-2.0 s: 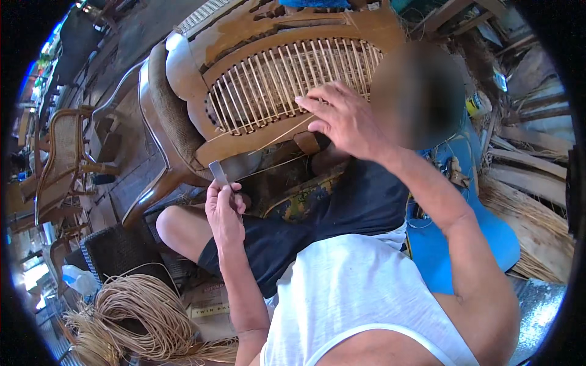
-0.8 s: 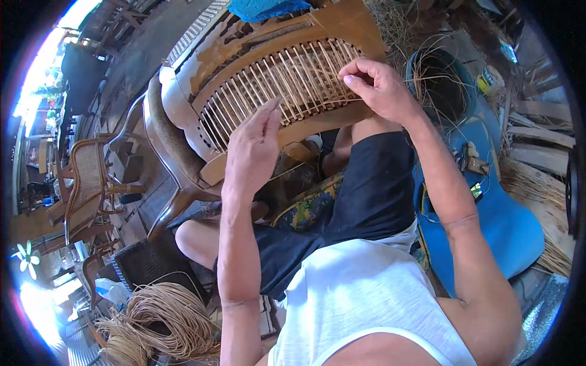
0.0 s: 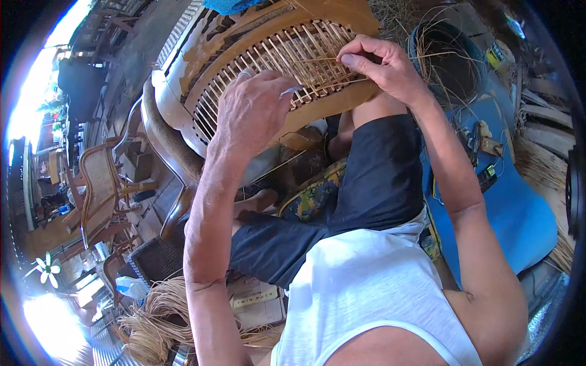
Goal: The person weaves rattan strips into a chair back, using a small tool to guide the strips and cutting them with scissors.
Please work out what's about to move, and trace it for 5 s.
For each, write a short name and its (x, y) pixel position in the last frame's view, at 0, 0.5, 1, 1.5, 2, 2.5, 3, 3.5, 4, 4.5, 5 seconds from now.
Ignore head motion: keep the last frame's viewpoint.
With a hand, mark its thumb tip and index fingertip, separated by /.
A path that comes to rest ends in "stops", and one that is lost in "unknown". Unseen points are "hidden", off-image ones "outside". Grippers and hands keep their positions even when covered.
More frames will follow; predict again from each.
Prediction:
small metal knife: (288, 91) (294, 89) (300, 91) (305, 93) (295, 87) (294, 90) (286, 97) (228, 214) (255, 90) (283, 92) (285, 89)
thin rattan strip: (335, 59) (337, 59) (340, 56) (342, 58) (329, 78) (326, 77) (312, 87) (279, 137) (315, 62) (317, 71) (318, 69)
left hand: (289, 94)/(293, 83) (289, 93)/(291, 83) (283, 93)/(284, 92) (302, 96)/(298, 91) (303, 87)/(290, 88) (300, 88)/(290, 91) (289, 98)/(273, 108) (236, 199)/(225, 211) (246, 98)/(243, 100) (275, 96)/(276, 89) (275, 94)/(276, 87)
right hand: (345, 61)/(340, 60) (348, 61)/(342, 57) (351, 59)/(343, 55) (352, 57)/(346, 57) (336, 76)/(341, 75) (332, 74)/(337, 73) (326, 89)/(324, 83) (321, 89)/(310, 81) (325, 67)/(317, 61) (324, 72)/(325, 65) (325, 70)/(326, 65)

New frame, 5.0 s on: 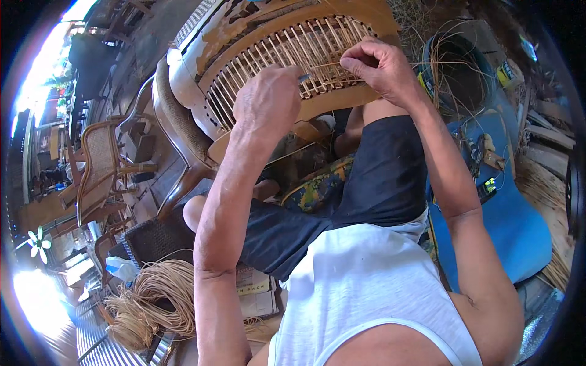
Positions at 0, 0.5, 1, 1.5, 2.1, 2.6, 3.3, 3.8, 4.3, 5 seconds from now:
small metal knife: (302, 79) (303, 79) (303, 78) (304, 78) (244, 155) (228, 157) (291, 84) (294, 82) (297, 85) (301, 89)
thin rattan strip: (336, 63) (337, 64) (335, 66) (325, 71) (295, 106) (272, 130) (325, 62) (327, 62) (322, 67) (312, 83)
left hand: (292, 81)/(293, 76) (293, 85)/(289, 86) (298, 82)/(292, 84) (304, 79)/(298, 78) (247, 154)/(237, 163) (246, 143)/(234, 145) (289, 87)/(284, 84) (289, 87)/(284, 82) (296, 84)/(288, 80) (300, 77)/(291, 92)
right hand: (343, 64)/(344, 61) (344, 63)/(345, 61) (344, 64)/(347, 65) (333, 71)/(336, 69) (336, 90)/(308, 69) (293, 131)/(283, 122) (335, 65)/(333, 60) (334, 66)/(335, 61) (330, 69)/(334, 64) (320, 82)/(325, 75)

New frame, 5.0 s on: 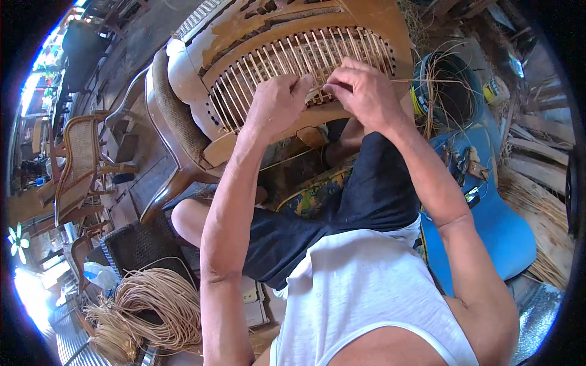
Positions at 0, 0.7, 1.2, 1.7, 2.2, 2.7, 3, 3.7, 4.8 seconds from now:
small metal knife: (309, 92) (244, 178) (225, 172) (294, 92) (299, 93) hidden hidden hidden (228, 128)
thin rattan strip: (321, 88) (295, 119) (284, 127) (325, 76) (327, 76) (327, 77) (322, 79) (314, 90) (276, 103)
left hand: (311, 81)/(297, 95) (248, 171)/(237, 181) (243, 155)/(225, 159) (290, 96)/(287, 92) (294, 97)/(293, 93) (296, 98)/(299, 91) (300, 91)/(290, 88) (305, 86)/(290, 96) (252, 115)/(225, 123)
right hand: (329, 88)/(334, 82) (336, 100)/(329, 94) (298, 122)/(285, 112) (333, 79)/(335, 75) (335, 80)/(337, 77) (336, 80)/(336, 78) (329, 79)/(334, 78) (320, 92)/(326, 88) (296, 97)/(282, 95)

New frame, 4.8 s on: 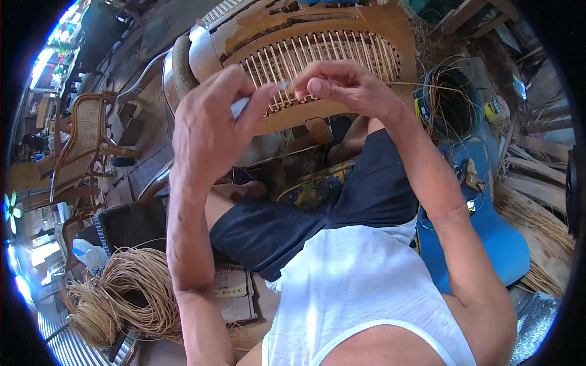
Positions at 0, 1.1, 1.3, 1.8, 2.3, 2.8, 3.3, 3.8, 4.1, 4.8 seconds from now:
small metal knife: (247, 102) (304, 90) (307, 88) (307, 84) hidden hidden hidden hidden hidden (290, 58)
thin rattan strip: (293, 87) (333, 70) (333, 71) (333, 70) (333, 68) (333, 68) (332, 68) (331, 69) (332, 69) (337, 66)
left hand: (272, 93)/(245, 98) (295, 95)/(295, 88) (296, 91)/(296, 86) (293, 85)/(294, 82) (303, 75)/(300, 69) (305, 75)/(301, 70) (303, 78)/(304, 70) (303, 76)/(305, 70) (302, 74)/(305, 70) (285, 59)/(288, 49)
right hand: (312, 85)/(298, 83) (339, 71)/(339, 71) (340, 72)/(339, 72) (340, 71)/(339, 73) (340, 71)/(337, 71) (338, 71)/(336, 71) (339, 71)/(336, 70) (340, 71)/(336, 70) (339, 71)/(336, 69) (345, 69)/(341, 71)

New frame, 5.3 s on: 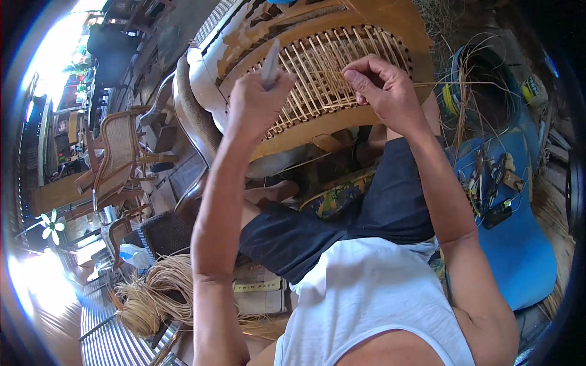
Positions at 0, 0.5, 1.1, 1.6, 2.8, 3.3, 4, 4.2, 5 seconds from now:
small metal knife: (270, 68) (286, 68) (283, 69) (289, 85) (291, 87) (308, 111) (308, 97) (307, 99) (289, 123)
thin rattan strip: (339, 72) (336, 74) (332, 76) (333, 73) (334, 74) (335, 76) (338, 85) (335, 87) (324, 101)
left hand: (289, 76)/(282, 92) (302, 83)/(296, 96) (298, 88)/(288, 97) (301, 88)/(267, 100) (304, 90)/(269, 96) (300, 118)/(291, 117) (305, 98)/(296, 102) (305, 100)/(298, 104) (291, 126)/(276, 137)
right hand: (346, 74)/(343, 76) (344, 75)/(341, 77) (343, 76)/(340, 79) (343, 75)/(340, 78) (345, 76)/(341, 78) (343, 78)/(340, 81) (341, 88)/(342, 88) (335, 90)/(340, 91) (332, 102)/(313, 80)

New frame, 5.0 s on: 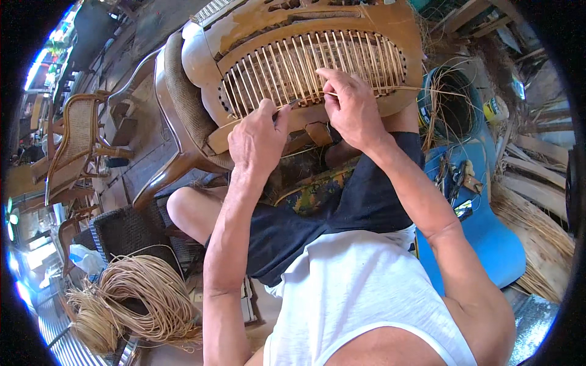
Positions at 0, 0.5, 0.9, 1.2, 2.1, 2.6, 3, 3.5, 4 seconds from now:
small metal knife: (287, 108) (198, 154) (294, 94) (293, 94) (293, 103) (251, 114) (183, 90) (181, 97) (197, 89)
thin rattan strip: (319, 94) (314, 96) (323, 91) (314, 97) (310, 101) (336, 94) (397, 84) hidden hidden
left hand: (289, 110)/(270, 121) (207, 155)/(196, 166) (296, 102)/(283, 100) (306, 102)/(287, 114) (301, 110)/(282, 119) (264, 123)/(243, 133) (190, 91)/(188, 97) (183, 96)/(193, 102) (198, 91)/(202, 93)
right hand: (331, 93)/(321, 70) (334, 83)/(323, 71) (339, 90)/(329, 81) (328, 106)/(321, 90) (328, 111)/(321, 99) (326, 108)/(316, 98) (407, 38)/(412, 39) (412, 21)/(413, 33) (416, 24)/(412, 38)

